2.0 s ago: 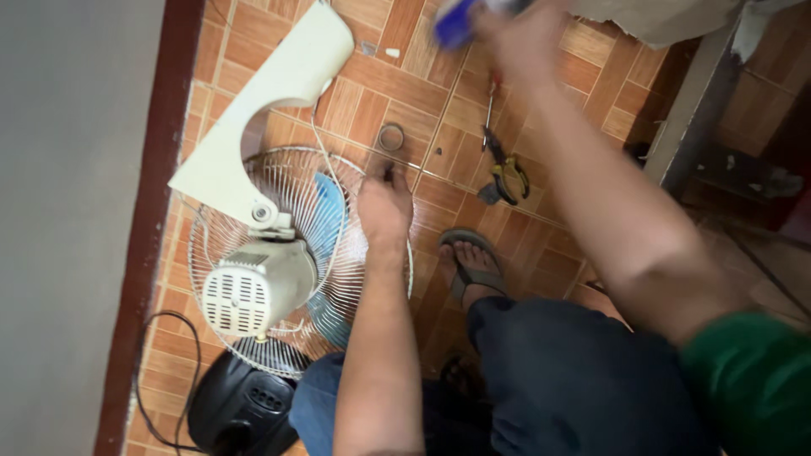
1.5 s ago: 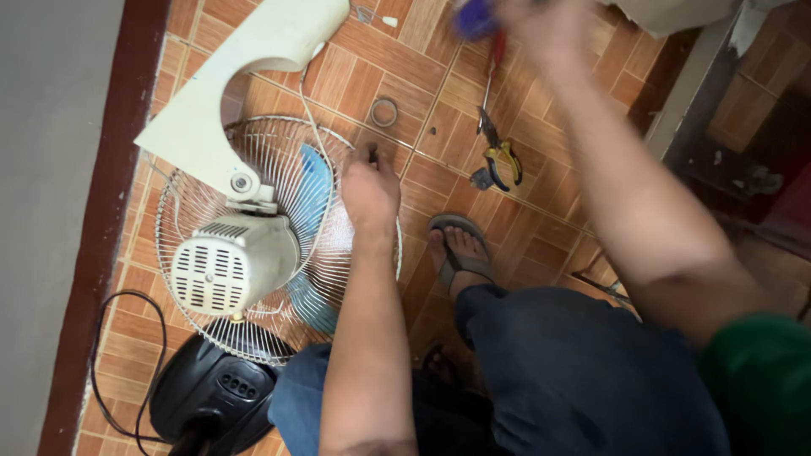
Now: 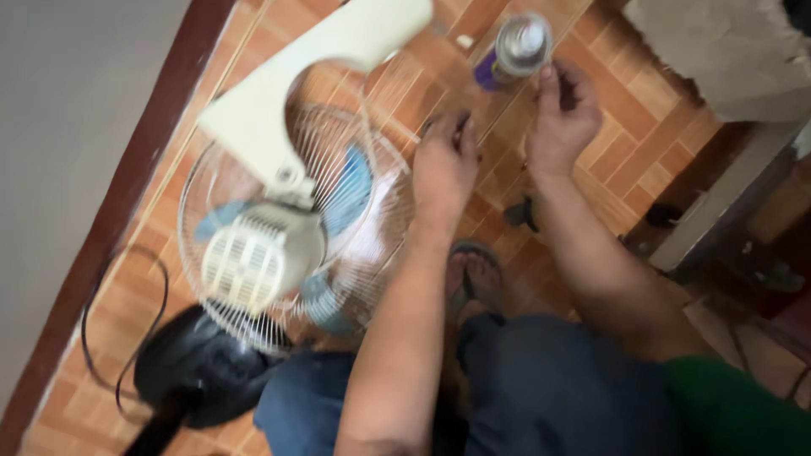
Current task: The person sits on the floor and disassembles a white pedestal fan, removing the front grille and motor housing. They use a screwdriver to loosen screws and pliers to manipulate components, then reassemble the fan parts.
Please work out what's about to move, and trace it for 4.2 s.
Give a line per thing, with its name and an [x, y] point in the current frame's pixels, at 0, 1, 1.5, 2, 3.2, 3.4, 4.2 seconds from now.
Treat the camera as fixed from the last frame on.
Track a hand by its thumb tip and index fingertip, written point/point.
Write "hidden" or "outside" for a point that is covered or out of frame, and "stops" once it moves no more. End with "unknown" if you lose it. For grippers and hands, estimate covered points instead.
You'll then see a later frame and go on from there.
white fan with blue blades: [302, 196] [281, 228] [284, 207] [295, 214] [292, 214] [292, 214] [291, 220]
cream vented motor cover: [260, 256] [269, 245] [297, 247] [299, 256] [298, 245] stops
left hand: [468, 127]/[464, 113] [308, 273]/[219, 245] [336, 275]/[241, 255] [337, 282]/[244, 261] [342, 271]/[244, 248] stops
right hand: [552, 76]/[557, 71] [262, 242]/[258, 233] [298, 238]/[290, 231] unknown

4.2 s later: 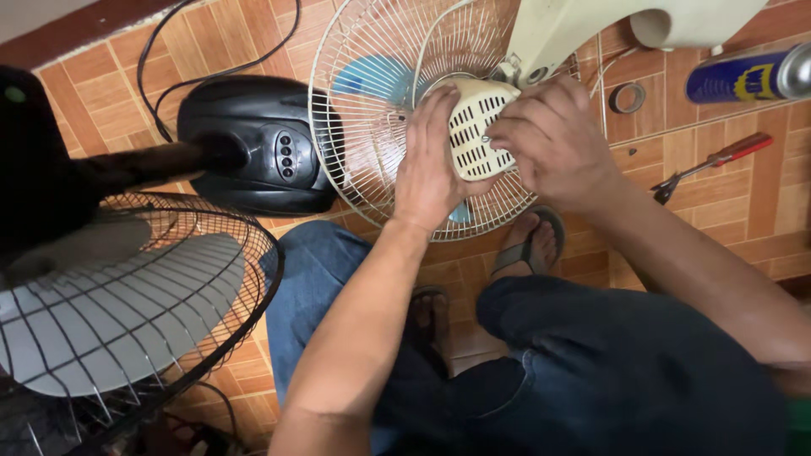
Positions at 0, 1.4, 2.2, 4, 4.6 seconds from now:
white fan with blue blades: [469, 99] [481, 91] [480, 103] [441, 121] [435, 119]
cream vented motor cover: [476, 127] [479, 110] [486, 101] [462, 110] [464, 106]
red-handled screwdriver: [722, 157] [722, 157] [650, 84] [462, 39] [438, 53]
left hand: [491, 181]/[450, 92] [505, 158]/[445, 70] [471, 86]/[482, 50] [468, 73]/[470, 48] [465, 69]/[476, 52]
right hand: [508, 142]/[495, 131] [678, 178]/[706, 179] [653, 84]/[653, 84] [531, 5]/[538, 13] [466, 70]/[482, 42]

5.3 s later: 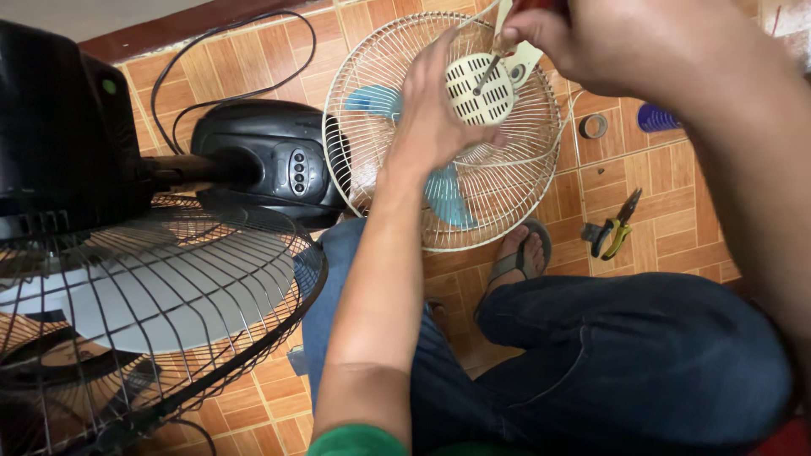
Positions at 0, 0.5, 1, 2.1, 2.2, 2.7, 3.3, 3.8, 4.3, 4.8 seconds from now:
white fan with blue blades: [459, 114] [462, 113] [463, 112] [473, 115] [471, 111] [477, 106] [473, 110] [477, 110] [476, 105] [482, 106]
cream vented motor cover: [478, 92] [477, 94] [475, 92] [483, 100] [476, 98] [476, 97] [471, 111] [476, 101] [484, 96] [486, 97]
red-handled screwdriver: [507, 48] [531, 44] [533, 33] [670, 34] [667, 82] [589, 208] [589, 208] [589, 208] [589, 208] [696, 122]
left hand: [496, 136]/[458, 41] [500, 134]/[450, 61] [493, 141]/[444, 55] [504, 152]/[457, 53] [499, 158]/[439, 61] [478, 157]/[423, 79] [489, 163]/[438, 79] [494, 156]/[447, 62] [505, 146]/[452, 55] [506, 149]/[457, 57]
right hand: [514, 28]/[529, 21] [515, 34]/[544, 19] [532, 31]/[539, 22] [624, 33]/[653, 10] [671, 65]/[707, 53] [594, 131]/[615, 136] [496, 158]/[464, 55] [495, 169]/[477, 39] [629, 146]/[653, 135] [704, 93]/[702, 90]

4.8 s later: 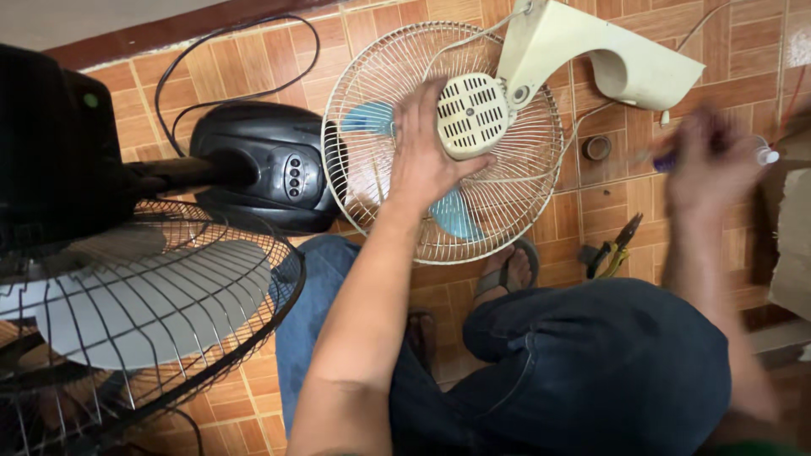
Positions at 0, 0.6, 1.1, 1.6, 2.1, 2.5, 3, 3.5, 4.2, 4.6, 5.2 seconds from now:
white fan with blue blades: [466, 124] [451, 132] [443, 134] [439, 132] [430, 131] [431, 133] [431, 134] [433, 133] stops
red-handled screwdriver: [678, 149] [497, 64] [485, 61] [476, 73] [490, 72] [497, 70] [506, 77] [509, 84] [506, 69] stops
left hand: [490, 166]/[441, 76] [483, 130]/[483, 89] [487, 127]/[481, 79] [487, 127]/[482, 83] [492, 135]/[481, 83] [496, 133]/[489, 94] [500, 130]/[485, 85] [502, 167]/[452, 67] [500, 165]/[445, 72] [497, 160]/[448, 72] [501, 154]/[451, 73]
right hand: [691, 119]/[689, 116] [522, 37]/[525, 34] [521, 21]/[515, 24] [501, 34]/[505, 25] [493, 44]/[524, 50] [488, 58]/[511, 36] [502, 59]/[519, 26] [514, 54]/[526, 14] [521, 59]/[539, 36] [518, 75]/[536, 54] [557, 64]/[570, 45]

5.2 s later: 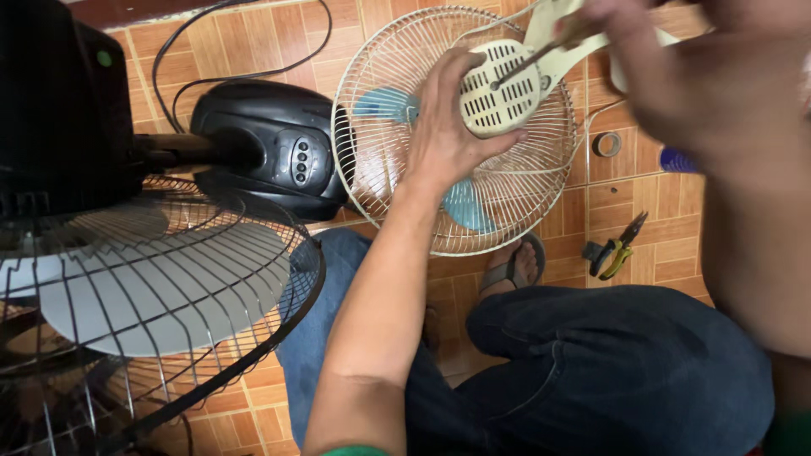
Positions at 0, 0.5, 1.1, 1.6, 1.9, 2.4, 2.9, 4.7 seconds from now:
white fan with blue blades: [471, 114] [480, 134] stops
cream vented motor cover: [497, 89] [475, 70] [432, 56] [503, 79] [518, 98] [518, 115] [558, 71] [438, 47]
red-handled screwdriver: [558, 43] [691, 95] [595, 214] [594, 238] stops
small cream oscillation knob: hidden hidden hidden hidden hidden [463, 136] [455, 83] hidden
left hand: [519, 140]/[474, 52] [491, 95]/[424, 26] [375, 19]/outside [408, 17]/outside [429, 41]/[475, 36] [429, 52]/[477, 54] [394, 73]/[473, 55] [356, 13]/[372, 23]
right hand: [598, 42]/[614, 22] [659, 53]/[665, 45] [589, 197]/[600, 184] [643, 55]/[604, 40] [578, 88]/[576, 22] [592, 75]/[572, 36] [646, 41]/[621, 39] unknown

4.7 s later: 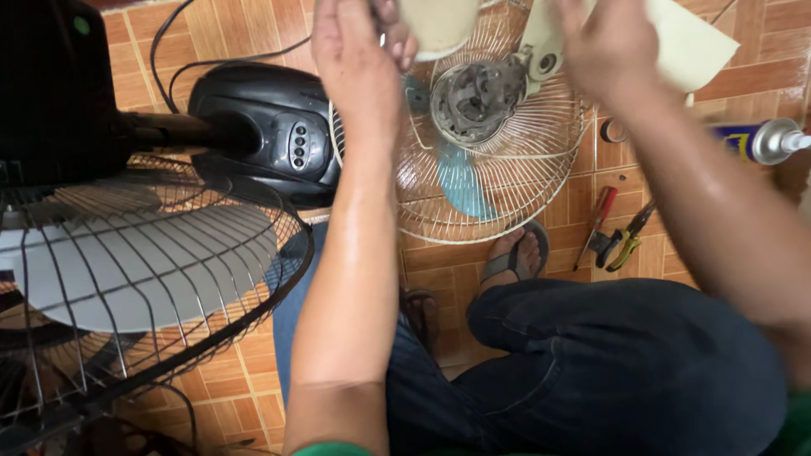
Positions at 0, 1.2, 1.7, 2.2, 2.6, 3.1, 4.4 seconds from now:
cream vented motor cover: [440, 25] [529, 50] [497, 72] [493, 81] [492, 82] stops
small cream oscillation knob: hidden [456, 55] [453, 97] [452, 102] [452, 103] [450, 107] hidden
left hand: outside/[374, 1] [437, 49]/[464, 38] [440, 80]/[451, 53] [438, 83]/[446, 64] [441, 83]/[448, 67] [441, 87]/[452, 73] [464, 73]/[454, 84]

